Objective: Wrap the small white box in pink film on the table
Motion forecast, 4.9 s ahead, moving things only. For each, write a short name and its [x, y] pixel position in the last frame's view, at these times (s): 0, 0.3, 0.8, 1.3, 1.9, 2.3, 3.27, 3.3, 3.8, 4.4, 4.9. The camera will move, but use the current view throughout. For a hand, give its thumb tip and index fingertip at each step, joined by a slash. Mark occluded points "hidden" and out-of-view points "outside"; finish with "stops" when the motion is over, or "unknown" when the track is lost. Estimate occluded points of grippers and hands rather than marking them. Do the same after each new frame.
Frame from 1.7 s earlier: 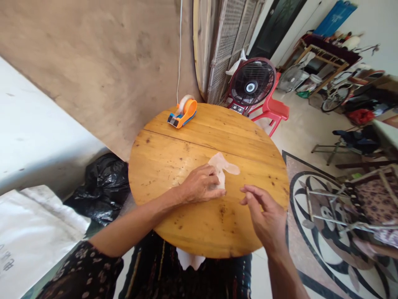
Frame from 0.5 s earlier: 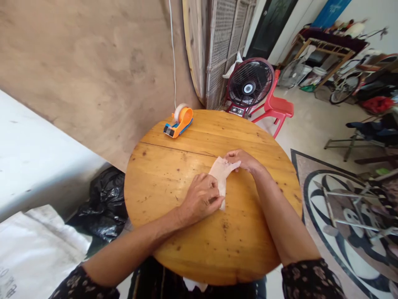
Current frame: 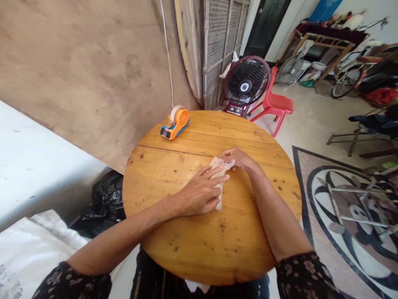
pink translucent film: [220, 173] [220, 175] [219, 176] [220, 176] [219, 176] [220, 177] [216, 176] [215, 176] [212, 189] [211, 198] [210, 197]
left hand: [217, 198]/[214, 201] [216, 197]/[214, 198] [215, 198]/[215, 199] [215, 198]/[215, 198] [215, 198]/[215, 199] [214, 198]/[214, 199] [216, 199]/[215, 199] [216, 198]/[215, 199] [211, 199]/[214, 197] [208, 199]/[211, 199] [206, 200]/[204, 190]
right hand: [219, 160]/[222, 163] [219, 159]/[224, 163] [219, 159]/[223, 163] [221, 161]/[224, 164] [219, 164]/[222, 163] [223, 165]/[222, 164] [217, 159]/[218, 159] [217, 160]/[218, 159] [217, 178]/[215, 181] [219, 197]/[216, 199] [217, 210]/[212, 210]

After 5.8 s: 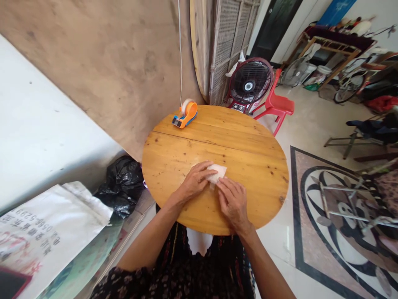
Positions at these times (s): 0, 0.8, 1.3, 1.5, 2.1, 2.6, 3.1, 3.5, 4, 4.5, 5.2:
left hand: [204, 178]/[216, 172] [212, 174]/[211, 178] [214, 174]/[218, 163] [214, 171]/[215, 160] [217, 172]/[216, 160] [217, 175]/[220, 169] [216, 176]/[218, 168] [218, 178]/[218, 172] [218, 180]/[219, 175] [217, 177]/[217, 171] [212, 170]/[215, 165]
right hand: [223, 192]/[215, 183] [220, 180]/[217, 176] [222, 170]/[217, 168] [217, 174]/[217, 167] [219, 173]/[218, 167] [220, 172]/[216, 166] [225, 170]/[221, 170] [222, 171]/[224, 162] [225, 165]/[223, 166] [220, 168]/[216, 168] [218, 172]/[213, 170]

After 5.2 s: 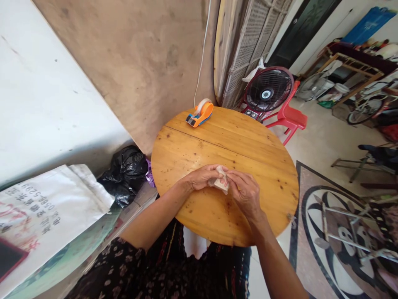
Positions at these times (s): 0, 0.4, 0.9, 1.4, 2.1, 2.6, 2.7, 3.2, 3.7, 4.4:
pink translucent film: [221, 179] [221, 181] [223, 179] [225, 179] stops
small white box: [221, 182] [221, 183] [224, 178] [226, 178] stops
right hand: [230, 179]/[226, 177] [231, 186]/[224, 179] [224, 191]/[237, 166] [225, 186]/[228, 171] [227, 183]/[230, 170] [227, 185]/[232, 171] [228, 186]/[238, 169] [227, 187]/[233, 172] [229, 185]/[243, 166] [229, 185]/[236, 168]

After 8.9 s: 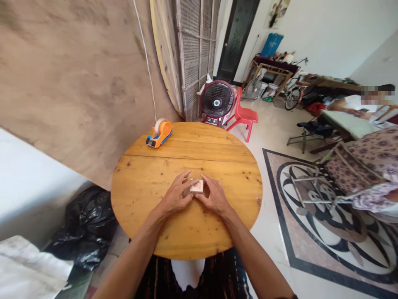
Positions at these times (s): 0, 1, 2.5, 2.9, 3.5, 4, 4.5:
left hand: [190, 195]/[198, 181] [190, 195]/[192, 173] stops

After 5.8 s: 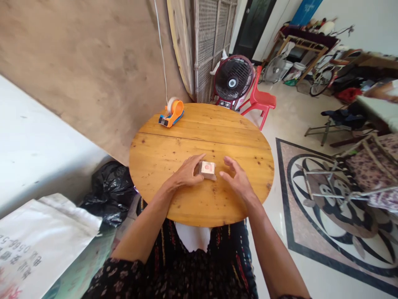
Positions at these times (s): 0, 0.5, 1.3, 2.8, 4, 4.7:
left hand: [201, 177]/[206, 155] [223, 182]/[228, 168] outside/[301, 277] [272, 243]/[275, 232] [272, 237]/[271, 231] [269, 228]/[270, 229]
right hand: [220, 172]/[224, 157] [240, 137]/[240, 138] [249, 140]/[244, 139] stops

